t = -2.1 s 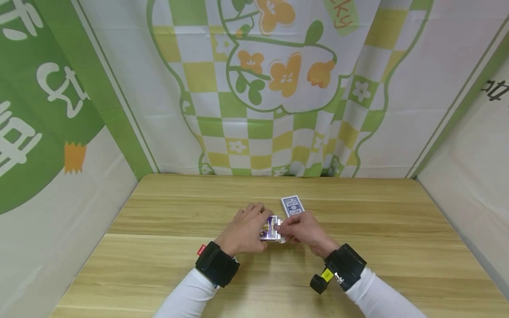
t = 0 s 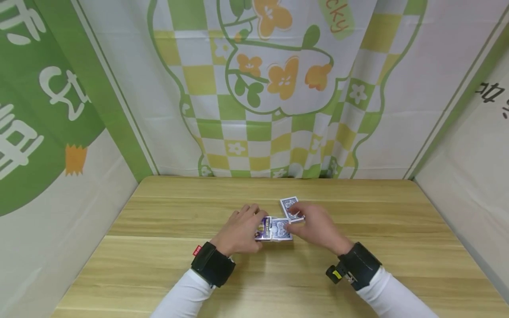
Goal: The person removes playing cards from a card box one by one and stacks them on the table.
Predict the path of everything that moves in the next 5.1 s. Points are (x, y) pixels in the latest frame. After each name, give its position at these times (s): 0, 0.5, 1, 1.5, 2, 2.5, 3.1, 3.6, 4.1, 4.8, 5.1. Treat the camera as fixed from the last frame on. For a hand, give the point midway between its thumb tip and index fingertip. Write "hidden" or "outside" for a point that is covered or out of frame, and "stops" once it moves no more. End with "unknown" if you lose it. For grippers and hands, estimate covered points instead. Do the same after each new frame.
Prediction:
blue-backed playing card: (281, 230) (282, 230) (283, 230) (285, 230) (289, 229) (299, 222) (299, 206) (293, 206) stops
right hand: (278, 220) (271, 235) (272, 235) (274, 234) (281, 233) (292, 226) (291, 212) (285, 215) (283, 213) stops

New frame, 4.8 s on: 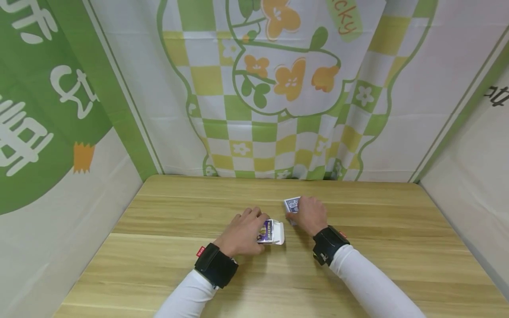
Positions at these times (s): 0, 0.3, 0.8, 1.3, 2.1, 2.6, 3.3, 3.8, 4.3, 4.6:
right hand: (286, 213) (285, 213) (285, 213) (285, 213) (286, 213) (286, 212) (286, 212) (286, 211) (282, 206) (274, 218)

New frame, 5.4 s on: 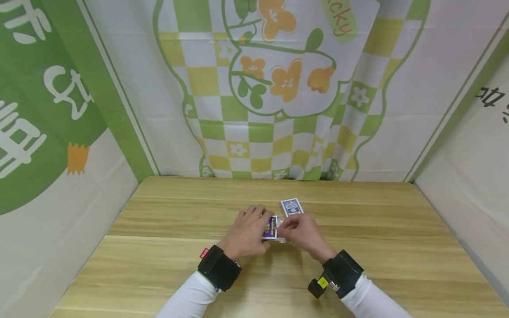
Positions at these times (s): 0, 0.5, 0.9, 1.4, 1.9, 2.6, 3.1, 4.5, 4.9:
blue-backed playing card: hidden (280, 226) (281, 227) (282, 227) (282, 227) (284, 229) (286, 231) (300, 213) (297, 208)
right hand: (271, 229) (273, 229) (278, 228) (282, 227) (282, 220) (271, 234) (271, 235) (292, 218) (288, 214)

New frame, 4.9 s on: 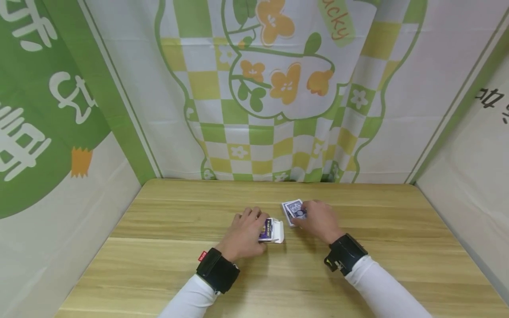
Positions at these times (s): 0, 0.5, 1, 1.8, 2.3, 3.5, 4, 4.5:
right hand: (288, 216) (287, 216) (285, 214) (284, 213) (284, 214) (284, 214) (285, 212) (275, 215)

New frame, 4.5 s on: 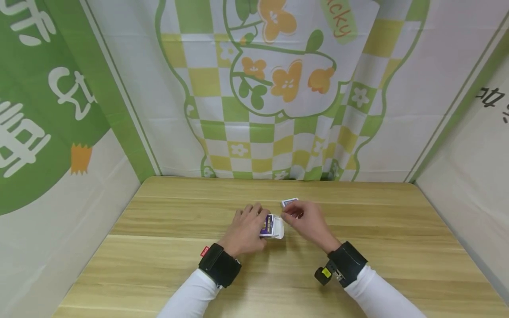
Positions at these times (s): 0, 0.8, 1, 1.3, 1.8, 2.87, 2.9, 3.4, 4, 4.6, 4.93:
blue-backed playing card: hidden (282, 222) (282, 223) (283, 224) (285, 224) (287, 227) (287, 227) (287, 228) (297, 221) (297, 206) (293, 205)
right hand: (275, 213) (273, 224) (275, 224) (279, 224) (285, 224) (274, 232) (274, 232) (275, 232) (291, 224) (289, 209) (285, 213)

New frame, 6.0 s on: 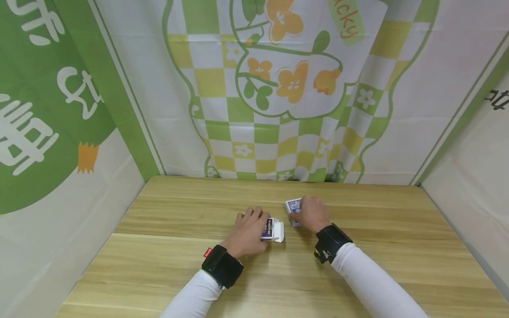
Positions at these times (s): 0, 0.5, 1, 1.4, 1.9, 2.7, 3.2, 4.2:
right hand: (288, 214) (288, 214) (288, 214) (288, 214) (288, 213) (287, 209) (272, 224) (282, 230)

